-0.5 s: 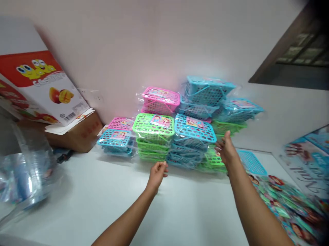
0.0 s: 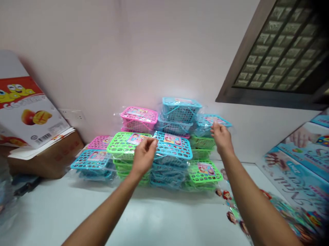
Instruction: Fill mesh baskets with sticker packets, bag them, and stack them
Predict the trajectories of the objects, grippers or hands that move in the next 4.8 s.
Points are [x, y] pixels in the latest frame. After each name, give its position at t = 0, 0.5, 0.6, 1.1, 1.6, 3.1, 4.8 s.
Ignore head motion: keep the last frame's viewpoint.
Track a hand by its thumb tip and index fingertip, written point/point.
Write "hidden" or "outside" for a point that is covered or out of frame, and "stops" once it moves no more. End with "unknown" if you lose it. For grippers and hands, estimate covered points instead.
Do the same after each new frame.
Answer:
bagged blue mesh basket: [180, 110] [181, 110] [182, 108] [89, 153] [63, 216] [83, 186] hidden
bagged blue mesh basket: [211, 125] [211, 125] [211, 125] [211, 125] [211, 125] [211, 125] [73, 219]
right hand: [214, 122]/[211, 125] [196, 101]/[201, 110] [197, 99]/[199, 106] [98, 182]/[110, 152] [92, 206]/[89, 210] [227, 117]/[227, 124] [102, 213]/[101, 213]

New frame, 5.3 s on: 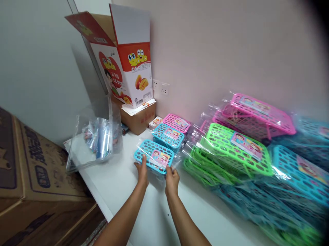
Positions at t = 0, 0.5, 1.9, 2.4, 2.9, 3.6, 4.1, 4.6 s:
bagged pink mesh basket: [261, 116] [261, 116] [234, 94] [176, 111] [181, 113] stops
left hand: [146, 155]/[140, 157] [149, 148]/[139, 157] [208, 91]/[208, 95] [165, 106]/[166, 110] [168, 106]/[158, 105] [207, 126]/[204, 124] [217, 162]/[207, 148] [268, 209]/[260, 199]

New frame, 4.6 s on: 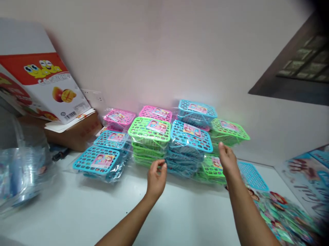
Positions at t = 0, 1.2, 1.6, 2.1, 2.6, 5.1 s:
bagged green mesh basket: [150, 131] [154, 149] [143, 193] [149, 217] [156, 219] [156, 219]
left hand: [162, 164]/[161, 161] [127, 156]/[125, 149] [112, 204]/[112, 198] [122, 222]/[124, 214] [128, 183]/[127, 176] [144, 196]/[146, 195]

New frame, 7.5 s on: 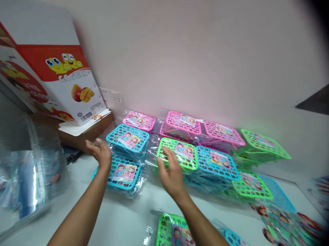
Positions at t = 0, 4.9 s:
stack of bagged green mesh baskets: [178, 157] [168, 187]
right hand: [161, 159]/[162, 147] [182, 213]/[179, 214]

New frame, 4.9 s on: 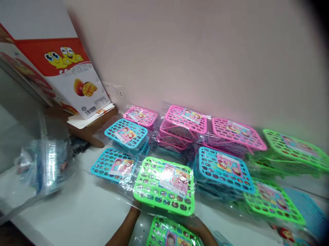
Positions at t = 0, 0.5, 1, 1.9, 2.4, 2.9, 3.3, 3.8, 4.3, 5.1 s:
bagged pink mesh basket: [186, 121] [186, 121] [186, 121] [141, 106] [141, 108] stops
bagged pink mesh basket: [176, 138] [176, 138] [176, 138] [176, 138] [177, 130] [177, 130] [192, 115] [142, 86] [141, 93] [139, 91]
right hand: [175, 220]/[173, 218] [209, 132]/[211, 138] [202, 126]/[204, 135] [155, 107]/[158, 115] [190, 131]/[195, 132] unknown

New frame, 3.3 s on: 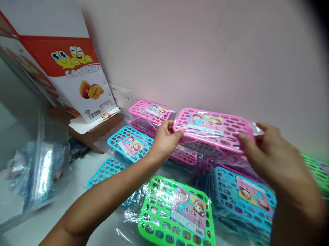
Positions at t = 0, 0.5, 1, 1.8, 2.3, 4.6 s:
bagged pink mesh basket: [213, 131] [155, 92] [151, 99] stops
bagged pink mesh basket: [184, 155] [184, 155] [184, 155] [184, 155] [184, 155] [190, 139]
left hand: [184, 130]/[180, 124] [135, 94]/[133, 89] [131, 94]/[121, 86] [216, 143]/[215, 146] [239, 140]/[234, 140] [177, 137]/[170, 131]
right hand: [238, 133]/[254, 123] [173, 96]/[178, 95] [183, 115]/[187, 110] [296, 161]/[299, 161] [289, 160]/[294, 165] [202, 132]/[206, 127]

